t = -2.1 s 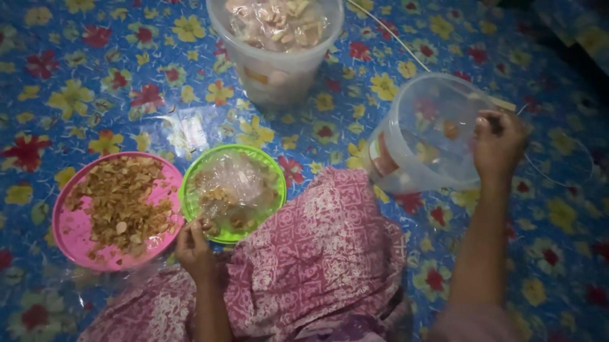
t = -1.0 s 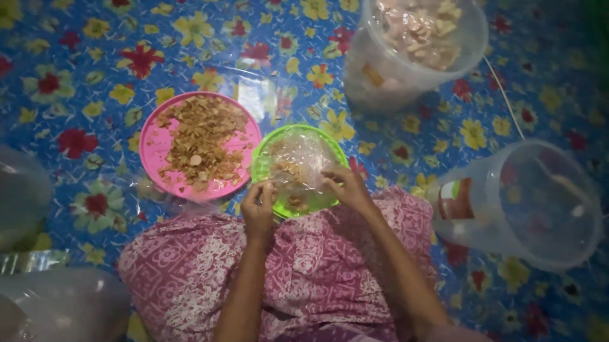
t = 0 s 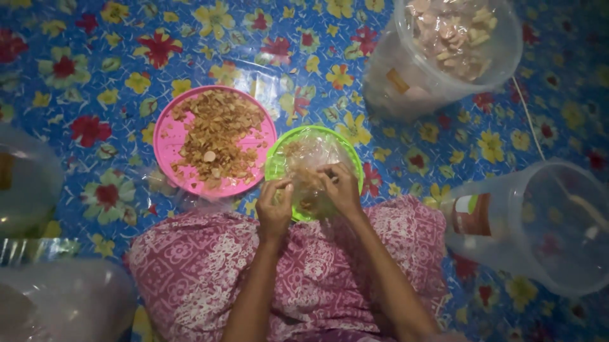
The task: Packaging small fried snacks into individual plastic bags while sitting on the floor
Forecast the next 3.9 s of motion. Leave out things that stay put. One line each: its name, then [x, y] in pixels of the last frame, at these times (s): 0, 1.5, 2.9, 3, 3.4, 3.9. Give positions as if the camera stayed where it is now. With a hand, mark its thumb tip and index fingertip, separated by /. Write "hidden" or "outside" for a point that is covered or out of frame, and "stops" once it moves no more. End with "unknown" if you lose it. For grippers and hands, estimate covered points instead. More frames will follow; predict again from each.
small clear snack bag: [304, 179] [321, 200] [431, 185] [483, 193] [574, 228] hidden
left hand: [289, 186]/[291, 184] [321, 213]/[313, 219] [289, 187]/[292, 186] [288, 188]/[291, 187] [288, 191]/[292, 192] [287, 194]/[291, 198]
right hand: [318, 175]/[318, 171] [324, 220]/[330, 206] [455, 187]/[455, 188] [510, 199]/[514, 199] [606, 234]/[605, 229] [572, 217]/[583, 206]

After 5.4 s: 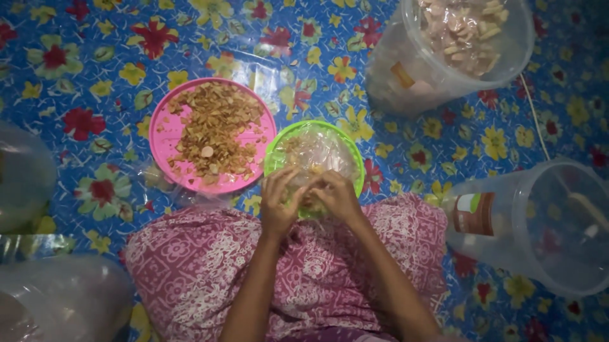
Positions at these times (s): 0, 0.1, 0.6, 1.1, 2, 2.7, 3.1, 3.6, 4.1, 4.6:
small clear snack bag: [309, 188] [310, 190] [309, 196] [308, 205] [312, 198] [491, 200] [567, 230] hidden hidden hidden
left hand: [304, 187]/[297, 173] [306, 191]/[303, 184] [306, 199]/[304, 200] [296, 201]/[296, 204] [301, 197]/[300, 204] [285, 187]/[287, 178] [291, 190]/[293, 182] [285, 193]/[286, 185] [282, 191]/[281, 182] [283, 183]/[281, 177]
right hand: [308, 194]/[311, 187] [307, 195]/[310, 190] [310, 204]/[316, 201] [319, 212]/[323, 212] [319, 208]/[324, 206] [521, 206]/[526, 206] [594, 240]/[594, 235] [577, 222]/[591, 215] [374, 199]/[375, 190] [328, 187]/[332, 174]

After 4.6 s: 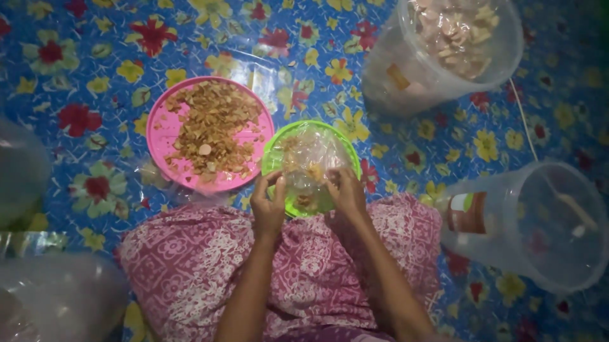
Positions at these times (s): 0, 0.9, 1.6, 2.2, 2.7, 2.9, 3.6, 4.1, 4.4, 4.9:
small clear snack bag: [309, 175] [307, 175] [310, 192] [313, 193] [311, 189] [313, 186] [310, 188] [313, 194] [316, 200] [507, 214]
left hand: [283, 179]/[281, 173] [290, 180]/[286, 173] [303, 198]/[301, 195] [317, 204]/[315, 198] [307, 195]/[303, 197] [299, 190]/[296, 193] [309, 198]/[305, 198] [301, 195]/[299, 201] [302, 200]/[306, 205] [286, 192]/[290, 188]
right hand: [325, 185]/[330, 172] [323, 175]/[329, 173] [333, 199]/[335, 193] [319, 207]/[320, 200] [319, 199]/[323, 197] [326, 196]/[330, 193] [315, 201]/[315, 197] [325, 207]/[330, 206] [330, 214]/[337, 212] [550, 224]/[551, 227]

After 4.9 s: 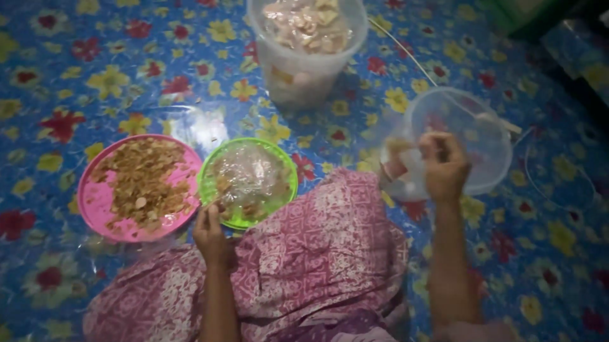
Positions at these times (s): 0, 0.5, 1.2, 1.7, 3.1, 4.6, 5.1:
small clear snack bag: [402, 146] [453, 144] hidden hidden hidden hidden hidden
small clear snack bag: hidden hidden hidden [234, 200] [241, 210] [249, 206] [335, 158]
left hand: [215, 208]/[220, 203] [218, 207]/[223, 203] [206, 209]/[204, 203] [216, 202]/[206, 198] [235, 213]/[233, 215] [241, 209]/[239, 214] [225, 206]/[222, 202]
right hand: [424, 139]/[425, 140] [459, 155]/[462, 145] [311, 177]/[308, 171] [252, 200]/[247, 185] [249, 211]/[254, 209] [262, 207]/[266, 204] [357, 150]/[359, 152]

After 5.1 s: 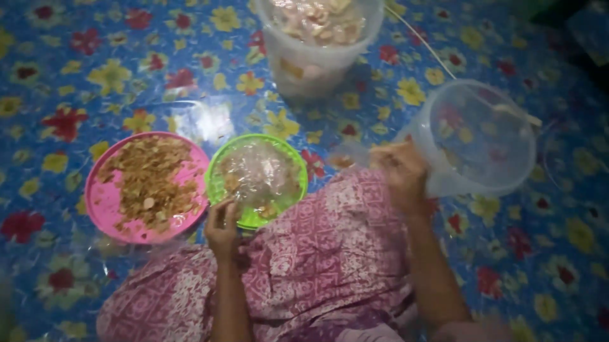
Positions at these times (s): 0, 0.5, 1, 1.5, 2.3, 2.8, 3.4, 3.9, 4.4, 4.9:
small clear snack bag: [350, 159] [465, 154] hidden hidden hidden hidden hidden hidden hidden hidden
left hand: [234, 206]/[231, 201] [229, 208]/[236, 212] [231, 207]/[233, 209] [226, 205]/[228, 206] [229, 201]/[228, 200] [247, 210]/[243, 204] [250, 214]/[248, 212] [244, 215]/[245, 219] [247, 213]/[246, 215] [246, 209]/[247, 214]
right hand: [373, 150]/[375, 153] [492, 146]/[486, 142] [475, 131]/[480, 122] [298, 166]/[297, 159] [296, 153]/[294, 150] [268, 202]/[264, 199] [254, 213]/[257, 209] [261, 216]/[265, 212] stops

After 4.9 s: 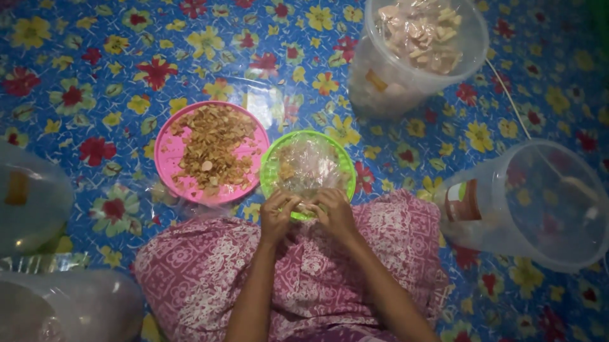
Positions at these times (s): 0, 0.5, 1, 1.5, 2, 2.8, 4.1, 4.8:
small clear snack bag: [304, 202] [306, 203] [416, 192] [569, 212] hidden hidden hidden hidden
small clear snack bag: hidden hidden hidden hidden hidden [311, 190] [300, 188] [305, 205]
left hand: [300, 199]/[299, 204] [298, 194]/[301, 202] [284, 192]/[289, 192] [288, 194]/[292, 192] [292, 194]/[296, 194] [289, 192]/[290, 192] [283, 189]/[276, 178] [303, 206]/[301, 204]
right hand: [308, 209]/[312, 206] [317, 208]/[320, 208] [431, 192]/[433, 192] [599, 217]/[602, 213] [538, 213]/[540, 210] [342, 182]/[342, 175] [312, 183]/[313, 177] [306, 209]/[309, 206]

